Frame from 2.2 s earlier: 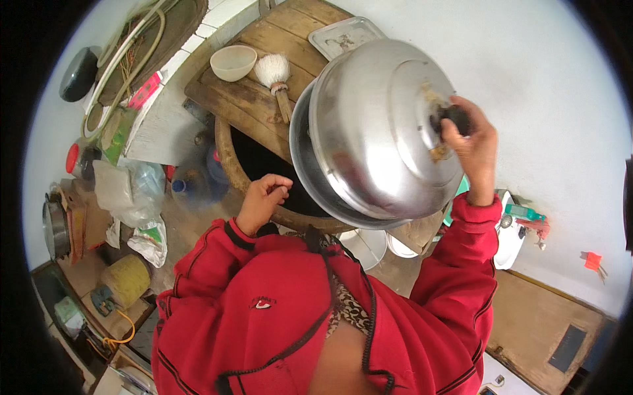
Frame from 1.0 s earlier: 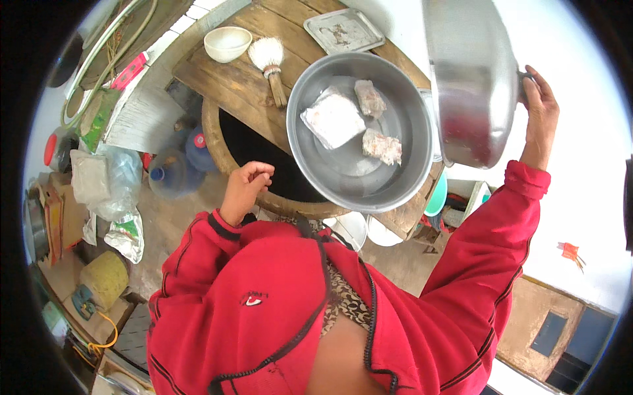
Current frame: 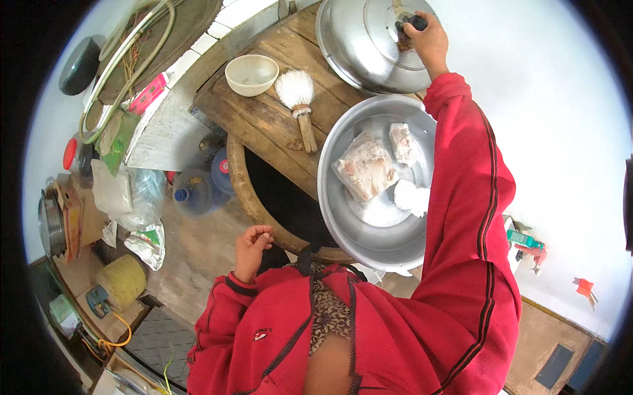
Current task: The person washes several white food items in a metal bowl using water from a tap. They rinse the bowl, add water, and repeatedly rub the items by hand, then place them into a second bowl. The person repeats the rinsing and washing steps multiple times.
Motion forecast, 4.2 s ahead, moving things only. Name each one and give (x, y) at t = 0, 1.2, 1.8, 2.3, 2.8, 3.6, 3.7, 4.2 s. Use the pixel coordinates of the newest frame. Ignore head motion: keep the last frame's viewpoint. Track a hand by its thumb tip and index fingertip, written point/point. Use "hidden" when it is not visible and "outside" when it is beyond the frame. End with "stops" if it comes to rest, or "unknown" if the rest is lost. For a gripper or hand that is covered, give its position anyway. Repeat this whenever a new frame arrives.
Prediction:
domed metal lid with black knob: (379, 41) (392, 63) (392, 63) hidden hidden hidden hidden hidden
large metal basin: (382, 183) (393, 185) (383, 163) (406, 176) (410, 211) (306, 313) (297, 316) (278, 333)
large square piece of pale meat: (365, 168) (362, 170) (357, 142) (376, 156) (387, 193) (272, 299) (263, 309) (251, 312)
ragged white piece of meat: (411, 197) (416, 201) (406, 180) (416, 195) (425, 231) (329, 334) (320, 343) (298, 343)
small oblong piece of meat: (402, 143) (406, 147) (401, 128) (416, 151) (429, 187) (341, 300) (326, 310) (293, 322)
left hand: (266, 234)/(270, 229) (320, 125)/(327, 127) (341, 78)/(349, 89) (428, 115)/(422, 125) (461, 168)/(453, 175) (399, 311)/(389, 313) (388, 322)/(379, 323) (365, 345)/(356, 344)
right hand: (405, 23)/(417, 13) (461, 219)/(460, 217) (446, 200)/(435, 199) (424, 241)/(413, 235) (391, 288)/(378, 276) (218, 352)/(216, 333) (209, 348)/(208, 331) (202, 352)/(203, 340)

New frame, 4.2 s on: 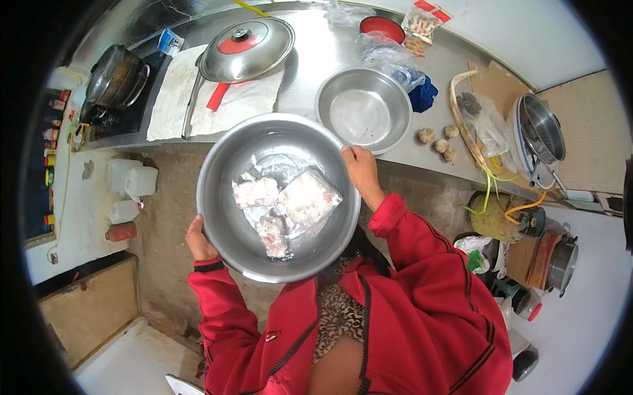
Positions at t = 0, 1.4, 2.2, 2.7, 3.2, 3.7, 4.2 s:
large metal basin: (278, 197) (349, 114) (346, 99) stops
large square piece of pale meat: (310, 199) (372, 126) (364, 135) stops
ragged white piece of meat: (256, 194) (316, 106) (317, 97) (323, 95) (336, 98) (327, 89) (327, 89)
small oblong piece of meat: (272, 235) (331, 139) (321, 112) stops
left hand: (196, 213)/(204, 209) (252, 114)/(261, 112) unknown
right hand: (343, 143)/(346, 151) (414, 96)/(411, 104) (346, 93)/(343, 77) (335, 102)/(329, 91) (349, 102)/(349, 93) (394, 89)/(388, 89) (426, 45)/(410, 43)

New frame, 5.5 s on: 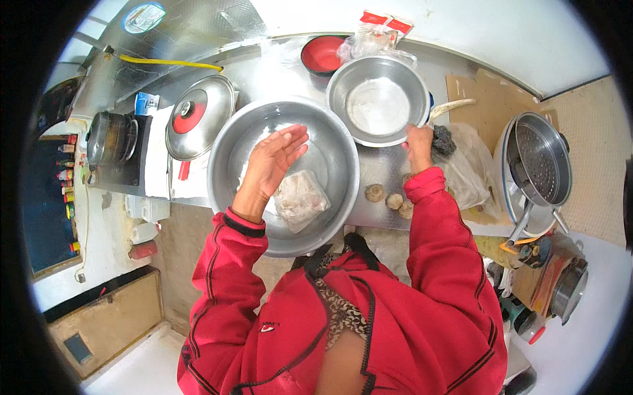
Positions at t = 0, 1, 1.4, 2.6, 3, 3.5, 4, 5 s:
small steel bowl: (378, 101) (205, 211) (201, 281) (297, 383) outside outside outside outside
left hand: (287, 133)/(299, 128) (210, 304)/(213, 294) (228, 353)/(230, 345) (297, 386)/(306, 387) outside outside outside outside
right hand: (409, 125)/(407, 127) (225, 214)/(228, 206) (204, 282)/(205, 278) (210, 362)/(211, 358) (195, 363)/(196, 359) (185, 370)/(186, 369) outside outside

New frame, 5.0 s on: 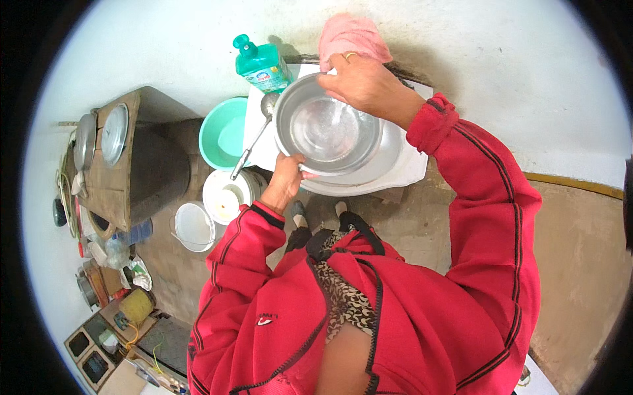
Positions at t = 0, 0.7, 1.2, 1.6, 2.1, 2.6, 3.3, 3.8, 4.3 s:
small steel bowl: (327, 124) (328, 127) (334, 133) (334, 135) (328, 139) (343, 140) (307, 147) (261, 193) (206, 254)
steel wool scrubber: hidden hidden hidden hidden (392, 95) (324, 121) (302, 177) (272, 209) (234, 263)
left hand: (304, 157)/(302, 143) (306, 156)/(307, 146) (311, 163)/(310, 151) (311, 167)/(310, 155) (306, 175)/(305, 163) (324, 174)/(318, 159) (298, 187)/(295, 170) (267, 229)/(263, 217) (223, 283)/(217, 274)
right hand: (335, 90)/(329, 81) (351, 89)/(328, 80) (346, 91)/(340, 73) (371, 84)/(377, 67) (397, 97)/(394, 87) (329, 128)/(333, 113) (313, 174)/(297, 169) (273, 205)/(262, 203) (239, 259)/(230, 262)

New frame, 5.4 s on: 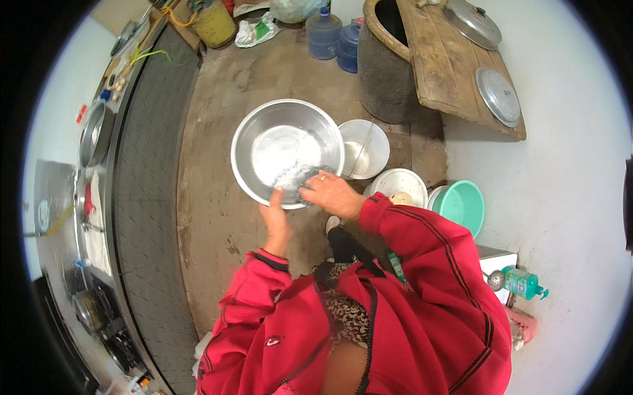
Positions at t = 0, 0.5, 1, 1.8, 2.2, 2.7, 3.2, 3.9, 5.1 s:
small steel bowl: (288, 154) (315, 130) (331, 122) (323, 123) (333, 116) (359, 99) (356, 90) (261, 117) (133, 96)
steel wool scrubber: (302, 183) (337, 125) (324, 136) (340, 96) (379, 134) (388, 139) (331, 113) (367, 100) (170, 64)
left hand: (277, 189)/(270, 179) (291, 158)/(291, 152) (303, 139)/(306, 138) (296, 134)/(301, 129) (309, 125)/(307, 106) (330, 113)/(339, 85) (320, 106)/(324, 74) (252, 149)/(226, 133) (130, 118)/(135, 115)
right hand: (315, 197)/(309, 193) (345, 145)/(337, 136) (325, 152)/(318, 144) (343, 96)/(345, 88) (382, 133)/(387, 131) (391, 139)/(397, 136) (332, 114)/(331, 102) (370, 102)/(368, 94) (174, 64)/(169, 60)

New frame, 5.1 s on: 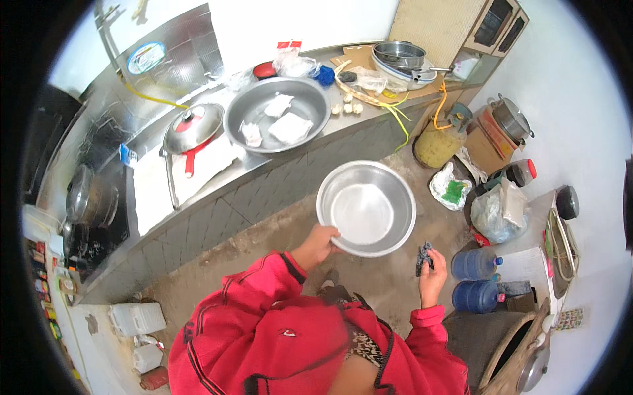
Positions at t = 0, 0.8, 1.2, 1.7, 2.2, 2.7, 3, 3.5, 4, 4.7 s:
small steel bowl: (366, 208) (329, 72) (321, 86) (370, 174) (435, 331) outside outside outside stops
steel wool scrubber: (424, 258) (428, 262) (414, 244) (378, 337) outside outside outside outside hidden hidden
left hand: (338, 234)/(342, 225) (311, 81)/(311, 76) (318, 79)/(323, 73) (375, 85)/(381, 77) (399, 311)/(410, 309) outside outside outside stops
right hand: (426, 267)/(429, 255) (431, 267)/(438, 260) (407, 251)/(416, 245) (367, 338)/(376, 339) outside outside outside unknown

